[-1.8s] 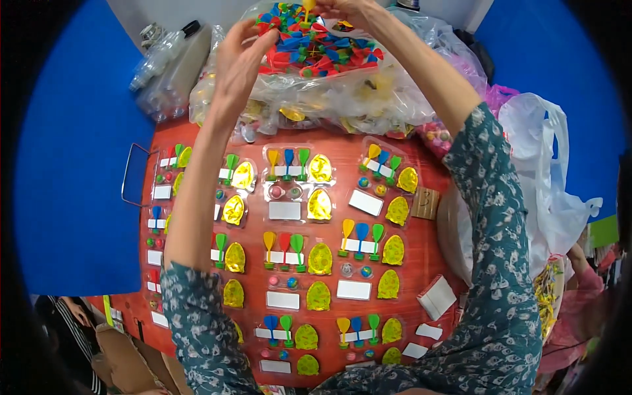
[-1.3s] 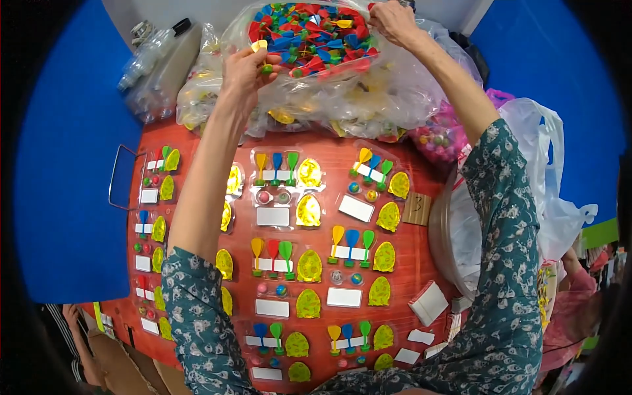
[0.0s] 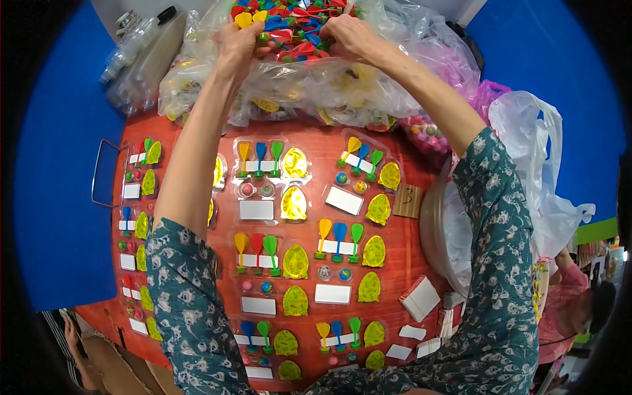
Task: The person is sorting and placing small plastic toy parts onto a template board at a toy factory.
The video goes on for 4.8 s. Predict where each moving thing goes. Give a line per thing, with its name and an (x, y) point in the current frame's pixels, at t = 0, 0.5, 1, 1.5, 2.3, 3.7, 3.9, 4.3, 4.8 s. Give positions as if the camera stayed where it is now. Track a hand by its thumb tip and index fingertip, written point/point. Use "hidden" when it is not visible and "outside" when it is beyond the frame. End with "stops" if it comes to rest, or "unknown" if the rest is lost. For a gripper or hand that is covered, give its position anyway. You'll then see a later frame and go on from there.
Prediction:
bunch of yellow and green darts: (252, 24) (262, 11) (254, 9) (304, 5) hidden (243, 19) (234, 21) (222, 24) (239, 25)
clear plastic bag of colorful darts: (294, 32) (305, 25) (294, 30) (281, 20) stops
left hand: (265, 21)/(261, 26) (266, 25)/(264, 16) (250, 20)/(249, 15) (292, 11)/(297, 5) (270, 9)/(270, 3) (256, 11)/(264, 15) (249, 11)/(257, 16) (241, 12)/(249, 15) (261, 19)/(257, 18)
right hand: (328, 43)/(325, 37) (330, 12)/(330, 14) (336, 38)/(340, 29) (318, 17)/(318, 13) (328, 31)/(330, 28) (326, 6)/(328, 2) (307, 8)/(316, 2) outside (257, 6)/(255, 2)

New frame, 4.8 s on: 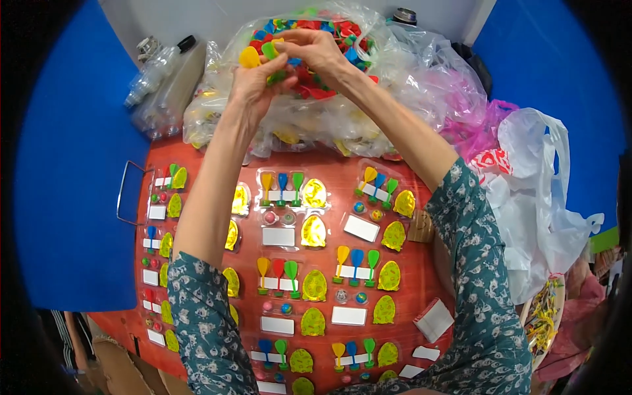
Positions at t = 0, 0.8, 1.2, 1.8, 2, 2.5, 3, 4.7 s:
bunch of yellow and green darts: (262, 58) (183, 74) (180, 90) (186, 84) (176, 92) (167, 93) (204, 67) (186, 99)
left hand: (282, 52)/(278, 51) (202, 66)/(196, 67) (195, 79)/(191, 82) (197, 75)/(193, 77) (201, 77)/(196, 79) (184, 81)/(178, 82) (222, 64)/(212, 66) (212, 97)/(215, 93)
right hand: (278, 40)/(276, 35) (260, 66)/(252, 63) (306, 36)/(308, 35) (256, 37)/(263, 35) (274, 32)/(278, 32) (280, 16)/(289, 15) (266, 30)/(274, 30) (302, 14)/(308, 26)

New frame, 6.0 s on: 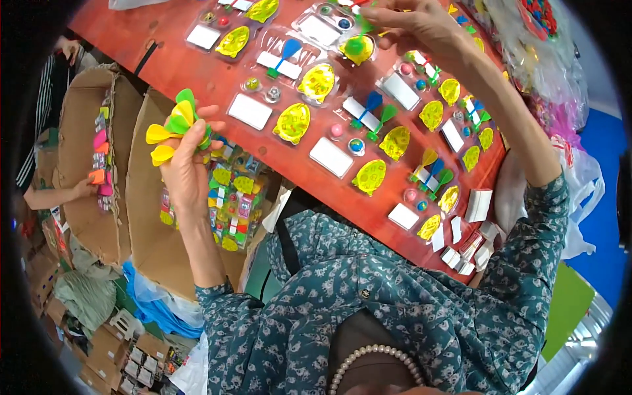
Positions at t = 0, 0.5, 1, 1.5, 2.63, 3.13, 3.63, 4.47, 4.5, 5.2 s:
bunch of yellow and green darts: (180, 128) (205, 117) (223, 96) (236, 89) (193, 94) (250, 77) (271, 76) (205, 3) (208, 3) outside
green plastic dart: (359, 35) (306, 63) (304, 70) hidden (295, 68) stops
green plastic dart: hidden hidden hidden (254, 61) (288, 63) (288, 63) (271, 34) outside outside (261, 0)
yellow plastic dart: hidden hidden hidden hidden (218, 71) (260, 51) (258, 50) stops
left hand: (199, 122)/(195, 100) (231, 109)/(227, 87) (248, 88)/(249, 74) (256, 86)/(260, 71) (222, 73)/(229, 64) (255, 71)/(257, 57) (255, 76)/(261, 63) (226, 2)/(226, 6) (228, 2)/(228, 5) (245, 9)/(238, 11)
right hand: (369, 10)/(379, 17) (304, 40)/(327, 44) (307, 51)/(323, 39) (240, 50)/(248, 56) (241, 24)/(259, 36) (276, 28)/(306, 44) (265, 46)/(293, 46) outside outside outside

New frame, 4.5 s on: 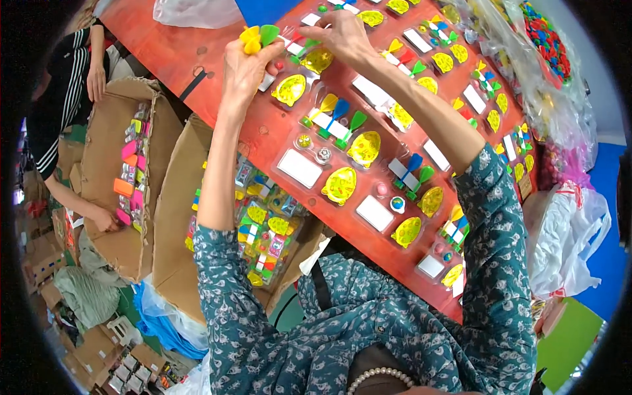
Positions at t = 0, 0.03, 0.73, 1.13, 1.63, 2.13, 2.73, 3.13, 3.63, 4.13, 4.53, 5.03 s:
bunch of yellow and green darts: (259, 39) (262, 39) (287, 34) (275, 43) (281, 35) (262, 31) (252, 48) (223, 46) (264, 30) (247, 23) (252, 28) outside
green plastic dart: (308, 46) (308, 47) (315, 48) (297, 53) (305, 52) stops
yellow plastic dart: hidden hidden hidden hidden hidden hidden (248, 20) (282, 19) (278, 38) stops
green plastic dart: hidden hidden hidden hidden hidden hidden (274, 39) (238, 33) (274, 28) (264, 13) (302, 17) outside
left hand: (281, 43)/(279, 46) (282, 43)/(281, 45) (296, 52)/(288, 52) (288, 55)/(283, 54) (290, 50)/(283, 51) (292, 38)/(294, 27) (289, 46)/(289, 41) (244, 39)/(247, 38) (272, 35)/(260, 36) (265, 26)/(260, 30) (291, 20)/(291, 25) outside
right hand: (300, 31)/(317, 34) (298, 32)/(315, 31) (312, 32)/(321, 33) (305, 37)/(309, 31) (303, 40)/(306, 33) (281, 18)/(282, 18) outside/(261, 2) (292, 5)/(300, 8) (298, 22)/(304, 23) (283, 3)/(289, 3) (303, 9)/(306, 6) outside

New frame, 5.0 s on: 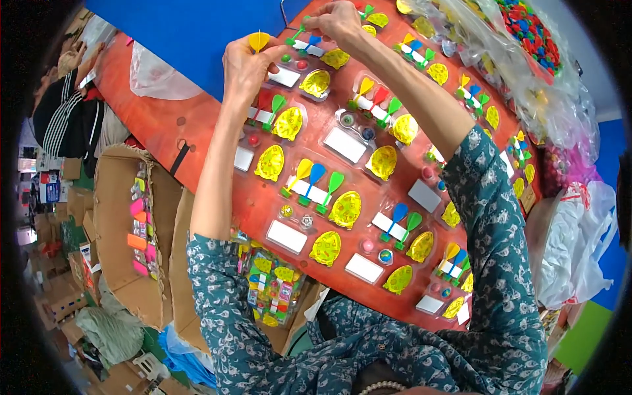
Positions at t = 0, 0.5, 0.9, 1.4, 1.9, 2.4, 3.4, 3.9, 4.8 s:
bunch of yellow and green darts: (259, 43) (298, 34) (310, 39) (308, 35) (299, 29) (298, 37) hidden hidden (313, 36)
green plastic dart: (298, 32) (323, 50) (319, 56) (323, 54) stops
left hand: (281, 45)/(280, 45) (303, 44)/(303, 41) (307, 50)/(308, 43) (310, 45)/(309, 47) (315, 38)/(311, 35) (291, 42)/(288, 38) (296, 31)/(296, 29) (299, 210)/(294, 185) (305, 204)/(299, 190)
right hand: (307, 16)/(314, 20) (330, 33)/(335, 32) (318, 45)/(325, 38) (328, 38)/(323, 36) (303, 17)/(310, 17) (292, 29)/(311, 30) (376, 29)/(365, 27) (327, 167)/(314, 155) (344, 181)/(341, 168)

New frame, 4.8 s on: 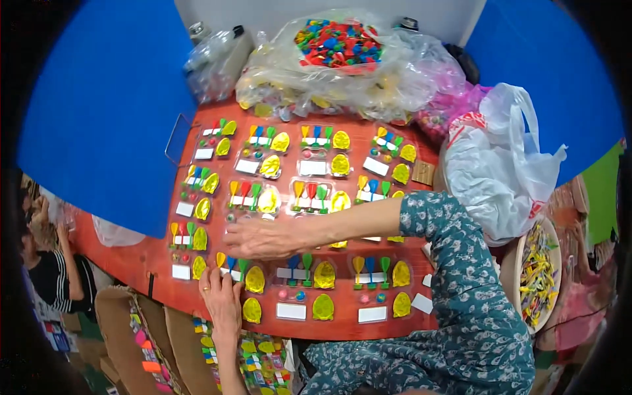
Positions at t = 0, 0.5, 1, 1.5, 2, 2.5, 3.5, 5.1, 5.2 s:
yellow plastic dart: hidden hidden hidden hidden hidden hidden (245, 79) (207, 126) (205, 125)
left hand: (237, 286)/(228, 278) (225, 276)/(219, 265) (233, 257)/(222, 247) (229, 258)/(221, 247) (233, 254)/(227, 247) (234, 252)/(226, 241) (197, 159)/(193, 154) (206, 127)/(203, 125) (206, 127)/(203, 125)
right hand: (244, 258)/(238, 251) (318, 83)/(306, 76) (303, 35)/(299, 39) (307, 31)/(310, 31) (303, 43)/(302, 37) (307, 33)/(308, 32) (248, 62)/(251, 66) (205, 111)/(202, 107) (206, 110)/(202, 106)

